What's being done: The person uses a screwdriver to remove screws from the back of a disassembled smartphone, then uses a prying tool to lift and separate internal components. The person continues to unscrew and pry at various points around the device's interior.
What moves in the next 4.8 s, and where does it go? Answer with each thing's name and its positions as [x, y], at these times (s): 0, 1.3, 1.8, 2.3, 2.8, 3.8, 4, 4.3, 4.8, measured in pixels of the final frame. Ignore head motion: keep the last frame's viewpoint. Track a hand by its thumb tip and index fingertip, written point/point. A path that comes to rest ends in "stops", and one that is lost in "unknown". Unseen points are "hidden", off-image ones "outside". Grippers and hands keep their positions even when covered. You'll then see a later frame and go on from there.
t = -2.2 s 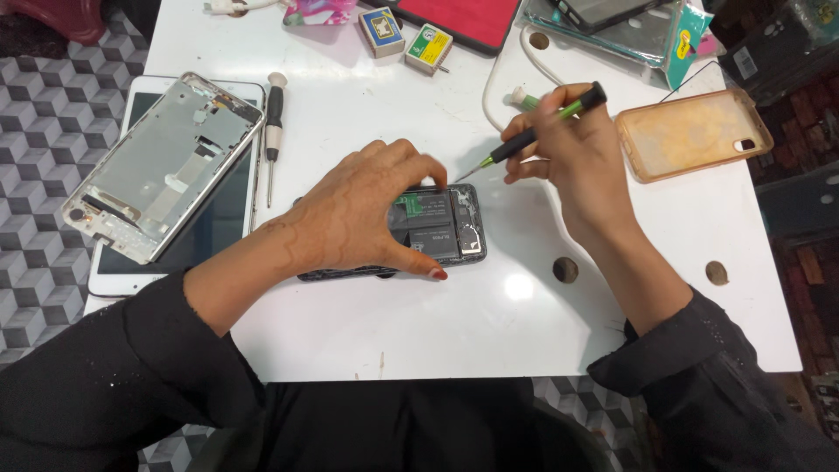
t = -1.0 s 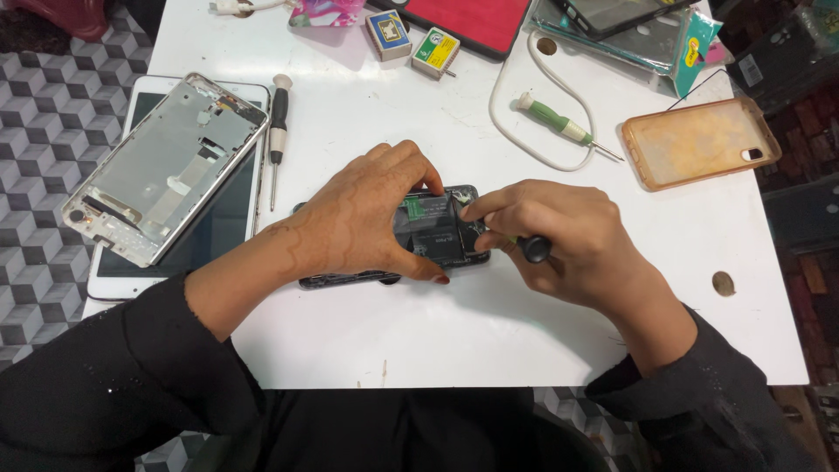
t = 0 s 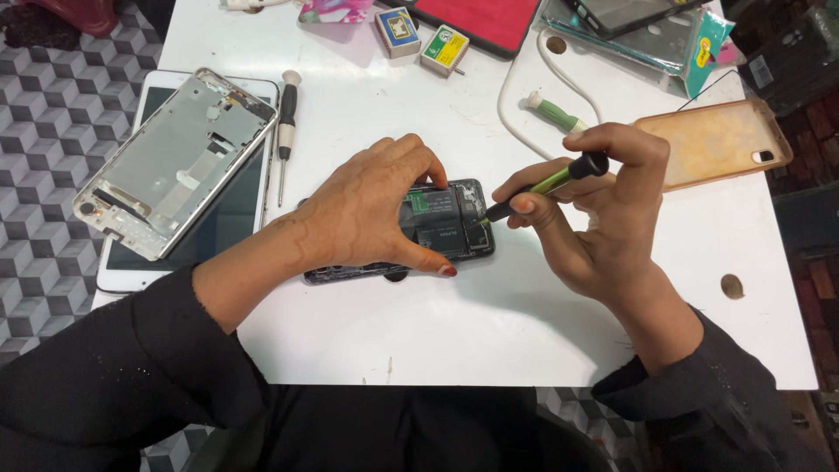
black and green screwdriver: [540, 191] [558, 181] [572, 172] [573, 149] [484, 239] [486, 213] [485, 216] [485, 218] [561, 183]
left hand: [446, 280]/[435, 195] [454, 283]/[466, 249] [453, 281]/[453, 252] [447, 286]/[447, 238] [427, 289]/[430, 208] [435, 287]/[436, 212] stops
right hand: [515, 188]/[541, 156] [554, 166]/[609, 126] [570, 153]/[630, 114] [553, 156]/[568, 113] [479, 249]/[461, 232] [490, 222]/[477, 206] [495, 223]/[476, 211] [492, 227]/[474, 214] [547, 184]/[535, 169]

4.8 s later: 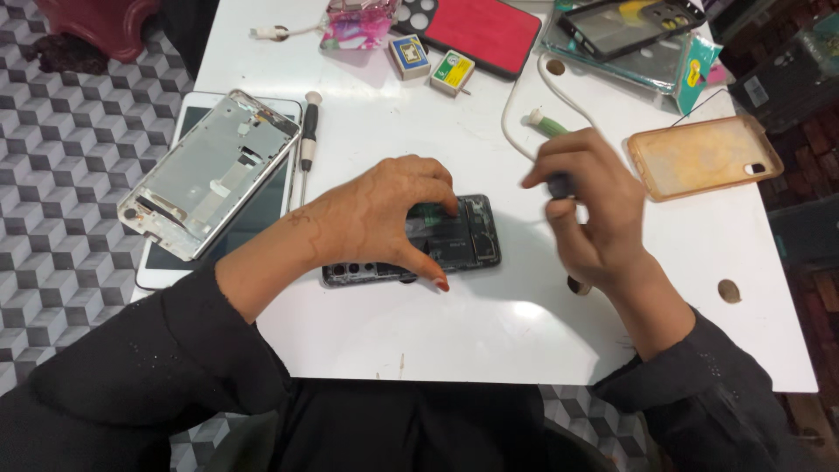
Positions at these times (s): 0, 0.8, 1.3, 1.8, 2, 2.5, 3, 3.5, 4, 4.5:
black and green screwdriver: [558, 187] [539, 159] [534, 158] [535, 162] [524, 156] [549, 145] [529, 170] [523, 181] [510, 223] [513, 221]
left hand: [441, 291]/[447, 219] [451, 302]/[472, 270] [451, 305]/[476, 267] [454, 307]/[475, 269] [452, 307]/[476, 269] [449, 298]/[473, 221] [448, 295]/[471, 225] [448, 298]/[473, 231] [447, 295]/[469, 247] [449, 296]/[470, 248]
right hand: [546, 188]/[535, 175] [542, 149]/[535, 131] [529, 155]/[577, 118] [525, 163]/[574, 133] [508, 186]/[553, 119] [521, 185]/[603, 90] [514, 214]/[560, 113] [508, 222]/[552, 125] [490, 250]/[547, 196] [498, 271]/[561, 195]

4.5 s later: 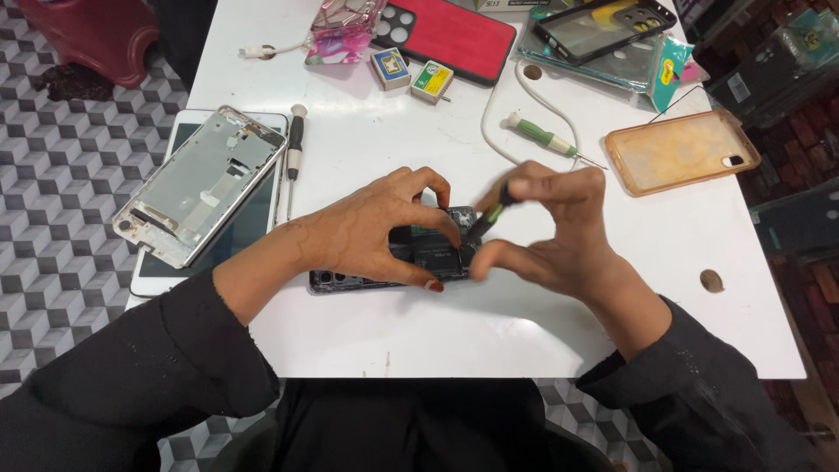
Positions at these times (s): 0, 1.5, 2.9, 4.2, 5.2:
black and green screwdriver: [486, 220] [519, 161] [530, 134] [487, 183] [463, 190]
opened black smartphone: [397, 250] [389, 256] [386, 278] [404, 254] [395, 250]
left hand: [431, 297]/[450, 250] [431, 298]/[456, 240] [377, 316]/[435, 243] [443, 310]/[415, 224] [437, 303]/[429, 216]
right hand: [477, 270]/[527, 192] [499, 167]/[556, 107] [520, 133]/[579, 86] [484, 192]/[520, 144] [458, 215]/[489, 162]

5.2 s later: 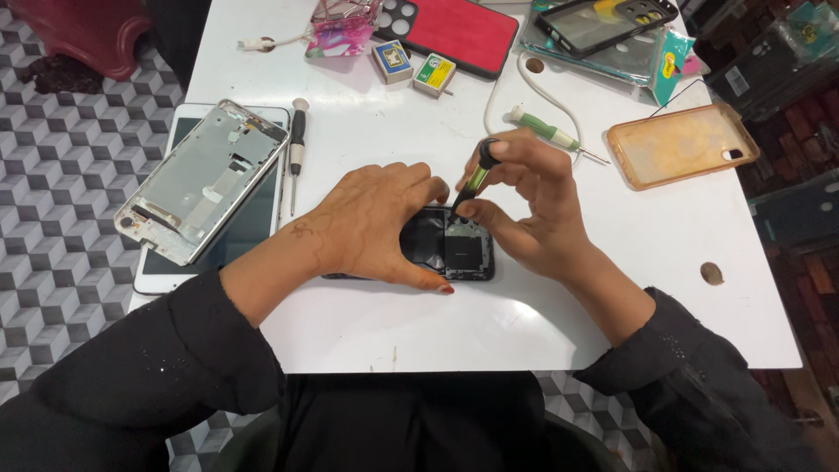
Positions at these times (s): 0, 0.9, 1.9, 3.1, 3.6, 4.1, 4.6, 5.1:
black and green screwdriver: [473, 182] [469, 179] [487, 170] [494, 197] [495, 205] [497, 188] [496, 191] [490, 203]
left hand: [444, 296]/[436, 208] [434, 303]/[441, 212] [445, 243]/[446, 230] [370, 154]/[375, 155] [348, 137]/[356, 138] [350, 145]/[346, 151] [360, 147]/[332, 139] [388, 143]/[390, 132]
right hand: [466, 207]/[501, 154] [459, 209]/[498, 136] [478, 186]/[524, 116] [488, 227]/[510, 166] [492, 230]/[509, 162] [489, 217]/[514, 143] [501, 216]/[516, 150] [490, 248]/[508, 165]

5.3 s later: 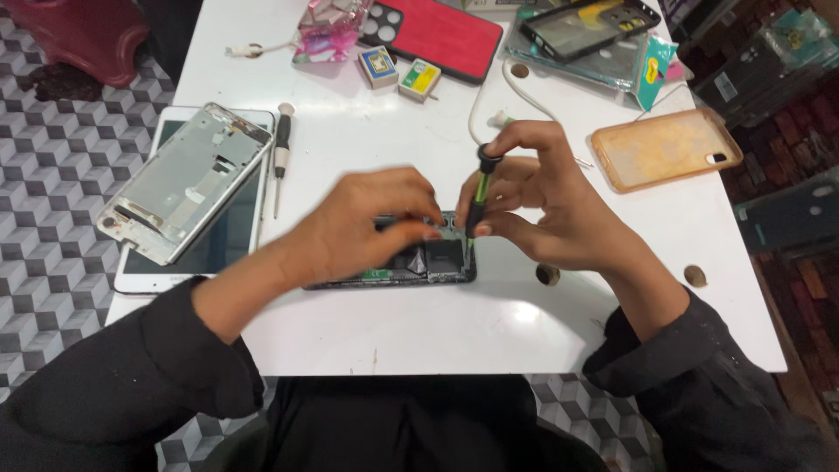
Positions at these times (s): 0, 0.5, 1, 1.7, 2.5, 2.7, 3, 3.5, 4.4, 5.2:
black and green screwdriver: [478, 201] [498, 192] [496, 183] [492, 169] [482, 175] [477, 177] [479, 177] [477, 178] [453, 209] [430, 246]
left hand: [428, 237]/[430, 222] [452, 278]/[459, 252] [454, 264]/[451, 255] [295, 146]/[286, 146] [326, 144]/[331, 147] [317, 145]/[331, 146] [317, 140]/[333, 141] [319, 136]/[334, 135] [401, 297]/[423, 232] [398, 297]/[415, 268]
right hand: [480, 227]/[496, 154] [499, 214]/[519, 141] [488, 205]/[530, 133] [484, 191]/[522, 121] [474, 201]/[508, 129] [469, 206]/[500, 132] [470, 208]/[501, 131] [470, 206]/[499, 132] [451, 230]/[474, 158] [436, 259]/[430, 207]

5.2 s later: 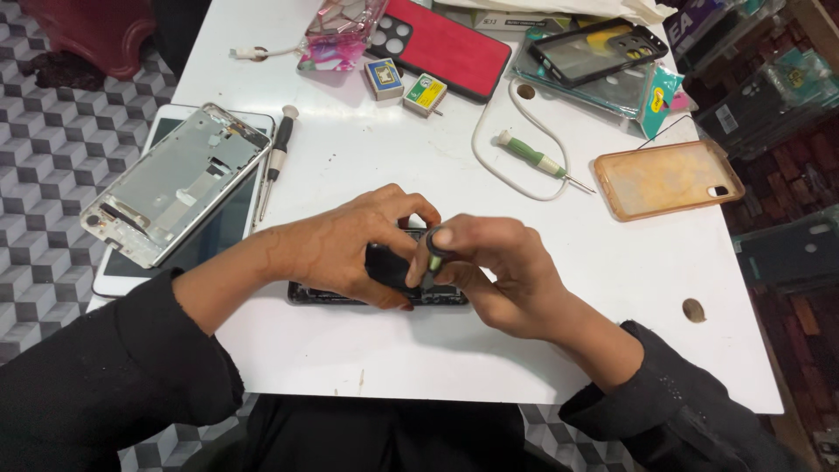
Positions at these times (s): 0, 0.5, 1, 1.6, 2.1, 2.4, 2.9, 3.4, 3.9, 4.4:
black and green screwdriver: [431, 269] [433, 264] [431, 262] [431, 260] [434, 261] [433, 259] [440, 256] [450, 243] [448, 245] [440, 267]
left hand: [395, 315]/[414, 286] [407, 314]/[405, 283] [415, 325]/[404, 283] [416, 320]/[417, 271] [393, 333]/[416, 288] [392, 331]/[413, 288] [397, 331]/[415, 292] [411, 330]/[420, 287] stops
right hand: [436, 281]/[433, 231] [445, 272]/[439, 227] [439, 269]/[438, 231] [432, 299]/[439, 239] [446, 272]/[437, 229] [426, 286]/[439, 226] [430, 283]/[450, 215] [458, 252]/[475, 194] [452, 251]/[472, 196] [456, 275]/[469, 235]

